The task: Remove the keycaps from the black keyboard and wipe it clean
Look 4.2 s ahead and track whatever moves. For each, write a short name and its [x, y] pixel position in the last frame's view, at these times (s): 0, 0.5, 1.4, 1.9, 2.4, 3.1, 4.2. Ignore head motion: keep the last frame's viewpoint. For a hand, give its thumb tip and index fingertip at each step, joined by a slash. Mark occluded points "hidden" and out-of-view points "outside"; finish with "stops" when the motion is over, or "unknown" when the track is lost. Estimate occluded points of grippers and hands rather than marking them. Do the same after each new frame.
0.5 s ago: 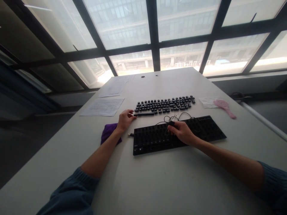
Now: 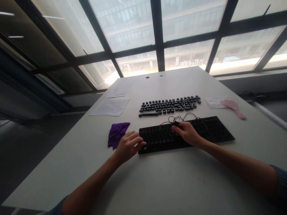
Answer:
small black keycap: hidden hidden [146, 148] [147, 148] [143, 144] [136, 117] [136, 117]
left hand: [145, 143]/[142, 144] [147, 152]/[150, 146] [146, 150]/[149, 148] [146, 150]/[149, 147] [145, 146]/[146, 144] [138, 117]/[137, 115] [142, 155]/[144, 149]

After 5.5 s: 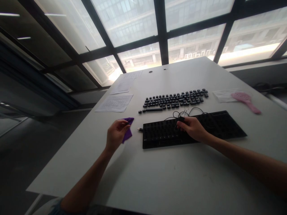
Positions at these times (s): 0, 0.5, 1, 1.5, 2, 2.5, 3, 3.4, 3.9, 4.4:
black wire keycap puller: [181, 119] [181, 120] [181, 120] [176, 125] [152, 128] [151, 130] [151, 129] [152, 127] stops
small black keycap: [127, 124] [136, 113] stops
wide black keycap: hidden hidden hidden hidden hidden hidden [145, 137] [137, 128] [135, 104] [139, 107]
left hand: [131, 126]/[128, 123] [138, 113]/[137, 111] [135, 108]/[133, 104] [150, 145]/[152, 137] [150, 143]/[150, 139] [149, 140]/[151, 138] [147, 136]/[148, 136] [137, 128]/[139, 127] [139, 106]/[137, 103] [144, 109]/[142, 107]
right hand: [178, 123]/[179, 128] [177, 123]/[179, 128] [177, 123]/[180, 128] [174, 128]/[177, 132] [149, 132]/[152, 136] [150, 133]/[153, 138] [151, 133]/[154, 137] [150, 132]/[154, 136] stops

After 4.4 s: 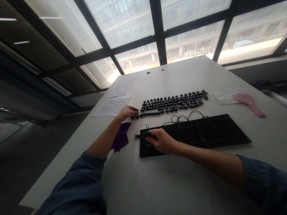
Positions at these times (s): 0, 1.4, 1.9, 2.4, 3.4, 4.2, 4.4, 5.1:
black wire keycap puller: [148, 134] [159, 121] [148, 136] [147, 141] [149, 140] [152, 131] stops
small black keycap: hidden hidden hidden hidden hidden [147, 140] [136, 126] [139, 112]
left hand: [141, 114]/[139, 111] [154, 151]/[156, 146] [151, 151]/[150, 143] [152, 151]/[151, 147] [150, 146]/[150, 138] [148, 143]/[148, 141] [138, 128]/[138, 125] [141, 112]/[139, 111]
right hand: [147, 139]/[152, 143] [156, 122]/[156, 126] [146, 141]/[146, 146] [147, 145]/[148, 149] [147, 143]/[145, 146] [150, 135]/[151, 140] stops

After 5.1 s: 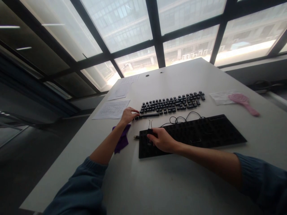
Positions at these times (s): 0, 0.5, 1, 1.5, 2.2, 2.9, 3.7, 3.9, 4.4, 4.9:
black wire keycap puller: [150, 131] [153, 128] [157, 127] [152, 137] [152, 138] [153, 139] [155, 130] stops
small black keycap: hidden hidden hidden hidden hidden hidden hidden [152, 142] [139, 111] [140, 113]
left hand: [140, 114]/[139, 112] [135, 120]/[137, 119] [152, 147]/[150, 143] [149, 141]/[150, 143] [154, 152]/[153, 147] [154, 147]/[153, 146] [152, 143]/[153, 139] [152, 143]/[152, 141] [140, 112]/[139, 110] [141, 113]/[141, 111]
right hand: [148, 136]/[151, 140] [149, 132]/[151, 137] [152, 132]/[156, 137] [150, 141]/[155, 145] [152, 143]/[153, 146] [152, 142]/[156, 146] [152, 135]/[156, 139] stops

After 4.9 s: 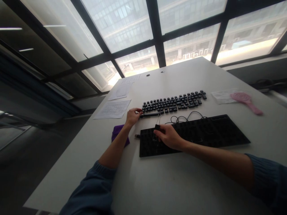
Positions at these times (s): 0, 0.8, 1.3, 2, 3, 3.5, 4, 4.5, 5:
black wire keycap puller: [157, 128] [158, 127] [158, 127] [157, 128] [159, 125] [164, 120] [157, 133] [154, 137] [155, 138]
left hand: [142, 112]/[142, 111] [141, 112]/[142, 112] [142, 112]/[143, 112] [141, 112]/[142, 112] [137, 112]/[139, 112] [157, 147]/[157, 142] [157, 147]/[157, 140] [154, 145]/[155, 143] [151, 142]/[155, 141]
right hand: [154, 132]/[158, 137] [154, 132]/[158, 137] [154, 132]/[158, 137] [154, 132]/[158, 137] [155, 128]/[158, 133] [160, 122]/[160, 127] [155, 138]/[158, 142] [155, 142]/[158, 145] [156, 143]/[160, 146]

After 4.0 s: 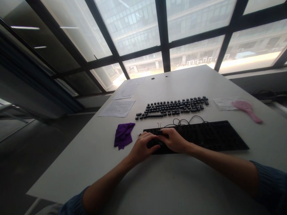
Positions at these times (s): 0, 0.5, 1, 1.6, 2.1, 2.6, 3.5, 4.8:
black wire keycap puller: [160, 133] [157, 136] [158, 138] [159, 138] [162, 133] [159, 135] [163, 127] [163, 127]
small black keycap: hidden hidden hidden hidden hidden hidden [156, 139] [148, 111]
left hand: [159, 146]/[159, 139] [156, 143]/[158, 142] [154, 141]/[158, 140] [162, 150]/[160, 145] [162, 147]/[161, 143] [159, 143]/[158, 135] [158, 141]/[157, 139] [149, 112]/[150, 113]
right hand: [158, 137]/[160, 141] [157, 141]/[160, 144] [158, 142]/[162, 145] [159, 142]/[161, 146] [159, 139]/[161, 143] [157, 140]/[157, 142] [160, 131]/[162, 136] [160, 131]/[162, 136]

